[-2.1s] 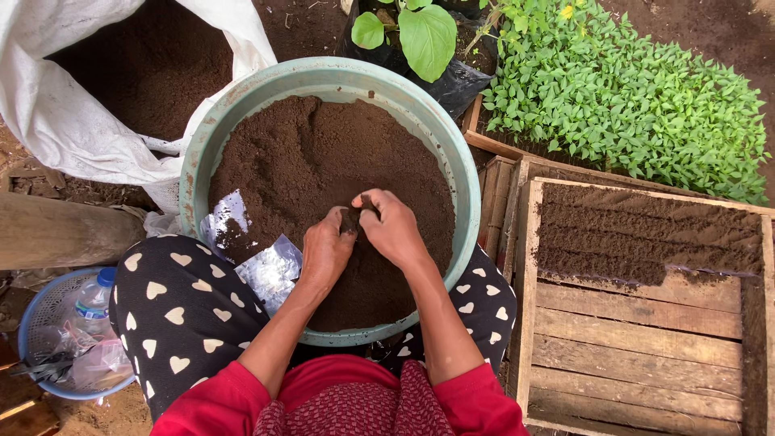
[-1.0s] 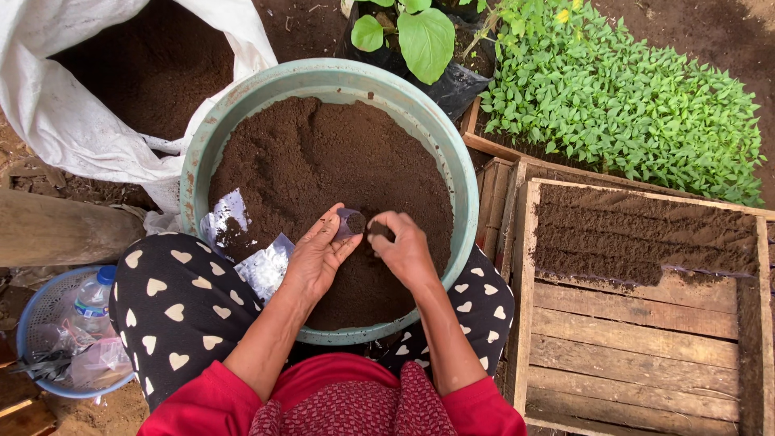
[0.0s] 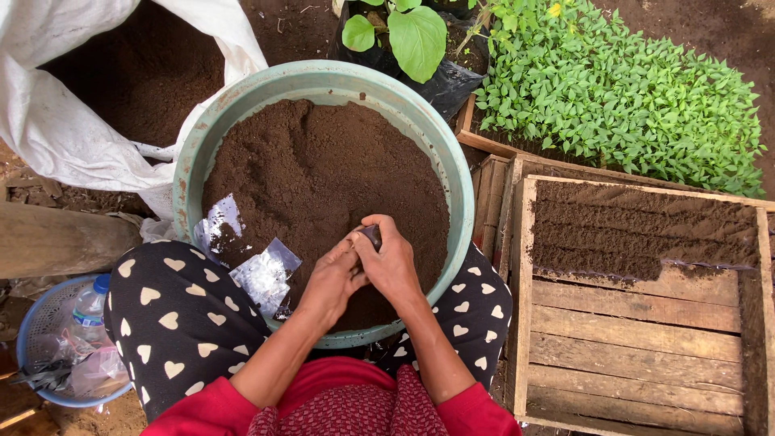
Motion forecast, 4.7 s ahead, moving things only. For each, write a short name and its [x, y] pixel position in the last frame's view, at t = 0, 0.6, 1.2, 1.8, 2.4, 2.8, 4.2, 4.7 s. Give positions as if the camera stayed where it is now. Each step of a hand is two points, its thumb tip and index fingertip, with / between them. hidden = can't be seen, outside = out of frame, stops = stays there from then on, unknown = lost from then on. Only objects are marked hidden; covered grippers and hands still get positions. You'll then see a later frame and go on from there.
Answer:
small purple plastic seedling bag: [369, 237] [637, 268] [666, 266] hidden hidden hidden hidden hidden
small purple plastic seedling bag: hidden [272, 258] [273, 237] [381, 244] [350, 252] [353, 245] [353, 245] [337, 240]
left hand: [358, 247]/[363, 231] [271, 254]/[262, 249] [262, 231]/[260, 229] [373, 242]/[374, 235] [336, 251]/[337, 247] [340, 253]/[340, 246] [345, 238]/[341, 237] [334, 238]/[336, 228]
right hand: [357, 236]/[365, 222] [625, 272]/[634, 261] [662, 274]/[656, 264] [523, 220]/[520, 209] [364, 253]/[382, 262] [349, 258]/[377, 265] [356, 162]/[364, 165] [345, 191]/[335, 198]

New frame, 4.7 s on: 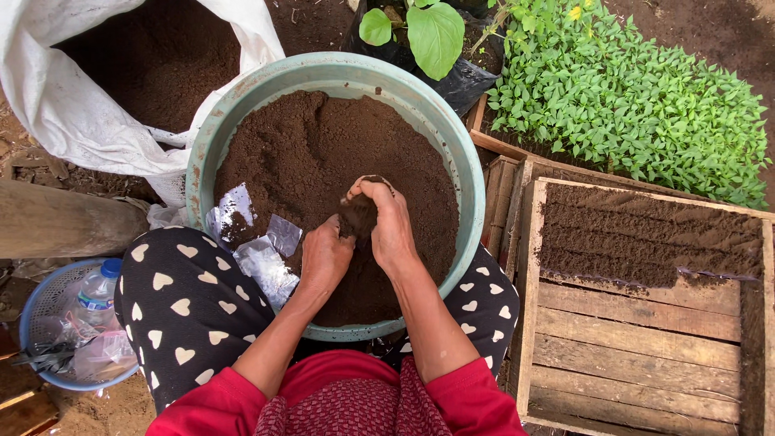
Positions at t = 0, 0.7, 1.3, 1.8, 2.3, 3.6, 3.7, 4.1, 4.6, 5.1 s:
small purple plastic seedling bag: [349, 235] [354, 233] [342, 222] [357, 236] [379, 236] [669, 266] hidden hidden hidden hidden
small purple plastic seedling bag: [283, 235] [283, 235] [283, 235] [283, 235] [283, 235] [374, 230] [410, 236] [431, 242] [417, 240] [376, 234]
left hand: [346, 232]/[348, 223] [339, 224]/[347, 216] [329, 219]/[333, 203] [351, 231]/[357, 217] [365, 245]/[370, 233] [358, 226]/[356, 219] [393, 230]/[393, 226] [420, 240]/[422, 235] [400, 245]/[401, 249] [371, 228]/[373, 227]
right hand: [363, 186]/[352, 192] [369, 224]/[359, 214] [370, 226]/[365, 213] [368, 228]/[360, 217] [370, 234]/[374, 219] [668, 260]/[672, 266] [618, 232]/[617, 230] [441, 243]/[431, 235] [408, 255]/[420, 265] [388, 280]/[394, 237]

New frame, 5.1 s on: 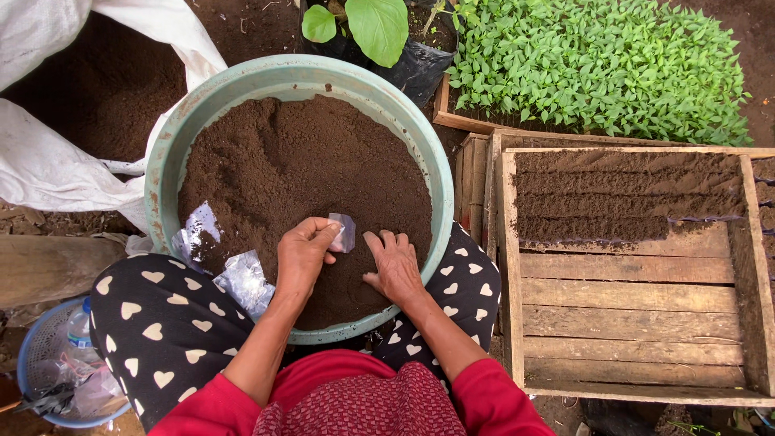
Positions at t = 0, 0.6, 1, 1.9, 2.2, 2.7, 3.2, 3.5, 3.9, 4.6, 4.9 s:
small purple plastic seedling bag: [340, 233] [342, 226] [335, 241] [328, 232] [318, 224] [317, 226] [339, 232] [357, 232] [528, 220] [669, 232] [686, 225]
small purple plastic seedling bag: hidden hidden hidden hidden hidden hidden hidden hidden hidden [225, 254] [241, 251]
left hand: [337, 227]/[339, 226] [332, 227]/[337, 222] [327, 235]/[322, 227] [315, 224]/[324, 216] [304, 221]/[307, 202] [310, 220]/[318, 208] [329, 231]/[337, 219] [330, 245]/[336, 232] [241, 272]/[228, 254] [235, 245]/[232, 236] [233, 251]/[231, 241]
right hand: [367, 276]/[366, 233] [362, 174]/[352, 175] [334, 169]/[325, 175] [341, 217]/[330, 211] [340, 250]/[339, 227] [334, 225]/[324, 209] [358, 213]/[349, 199] [350, 230]/[353, 219] [515, 220]/[520, 213] [656, 239]/[653, 240] [666, 232]/[680, 228]

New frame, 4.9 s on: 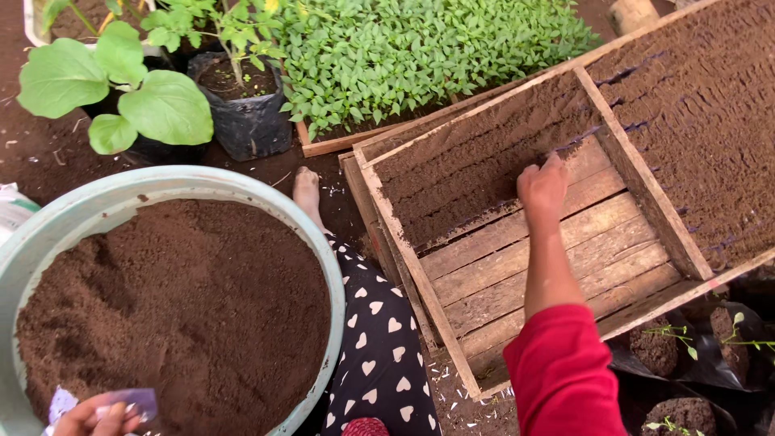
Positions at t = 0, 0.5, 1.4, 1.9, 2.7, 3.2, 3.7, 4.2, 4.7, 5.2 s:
small purple plastic seedling bag: [133, 405] [221, 341] [211, 348] [202, 352] [216, 349] [189, 357] [180, 356] [149, 365] [175, 364] [247, 331]
left hand: [122, 411]/[116, 402] [200, 343]/[203, 334] [199, 345]/[210, 340] [191, 350]/[194, 350] [198, 355]/[196, 341] [186, 367]/[185, 348] [151, 366]/[163, 342] [145, 364]/[155, 339] [184, 359]/[191, 338] [139, 417]/[133, 391]
right hand: [534, 173]/[546, 162] [271, 312]/[259, 302] [227, 314]/[238, 298] [220, 312]/[263, 291] [157, 290]/[156, 298] [199, 353]/[195, 338] [173, 338]/[157, 330] [156, 361]/[142, 355] [158, 362]/[145, 356] [236, 333]/[240, 318]

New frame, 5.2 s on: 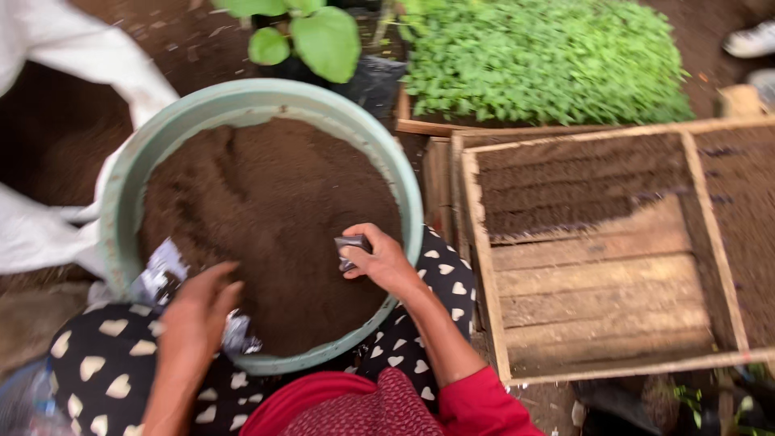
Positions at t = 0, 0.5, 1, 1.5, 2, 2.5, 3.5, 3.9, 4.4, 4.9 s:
small purple plastic seedling bag: [352, 249] [635, 220] [629, 202] [629, 206] hidden hidden hidden hidden hidden hidden
small purple plastic seedling bag: hidden [204, 327] [189, 315] [175, 304] [276, 268] [316, 266] [298, 251] [295, 254] [305, 259] [309, 258]
left hand: [240, 289]/[238, 267] [196, 316]/[188, 307] unknown
right hand: [346, 247]/[347, 237] [626, 223]/[629, 215] [621, 212]/[621, 213] [631, 208]/[627, 213] [503, 212]/[509, 197] [331, 258]/[323, 254] [321, 353]/[335, 354] [357, 307]/[374, 309] [340, 223]/[352, 218] [326, 196]/[317, 205]

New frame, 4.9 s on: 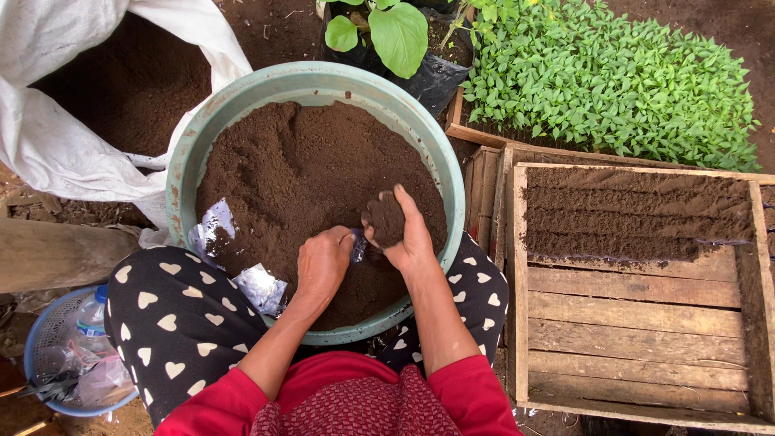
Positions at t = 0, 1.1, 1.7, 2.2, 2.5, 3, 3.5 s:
small purple plastic seedling bag: [357, 243] [342, 244] [337, 235] [335, 237] [345, 248] [349, 240] [355, 244]
left hand: [349, 238]/[352, 238] [337, 252]/[338, 241] [320, 234]/[322, 217] [326, 233]/[333, 218] [337, 242]/[343, 228] [341, 242]/[343, 226] [350, 251]/[355, 238]
right hand: [389, 187]/[377, 194] [355, 246]/[354, 237] [346, 257]/[355, 226] [355, 237]/[346, 226] [356, 238]/[345, 228] [374, 255]/[369, 244] [348, 248]/[361, 211]

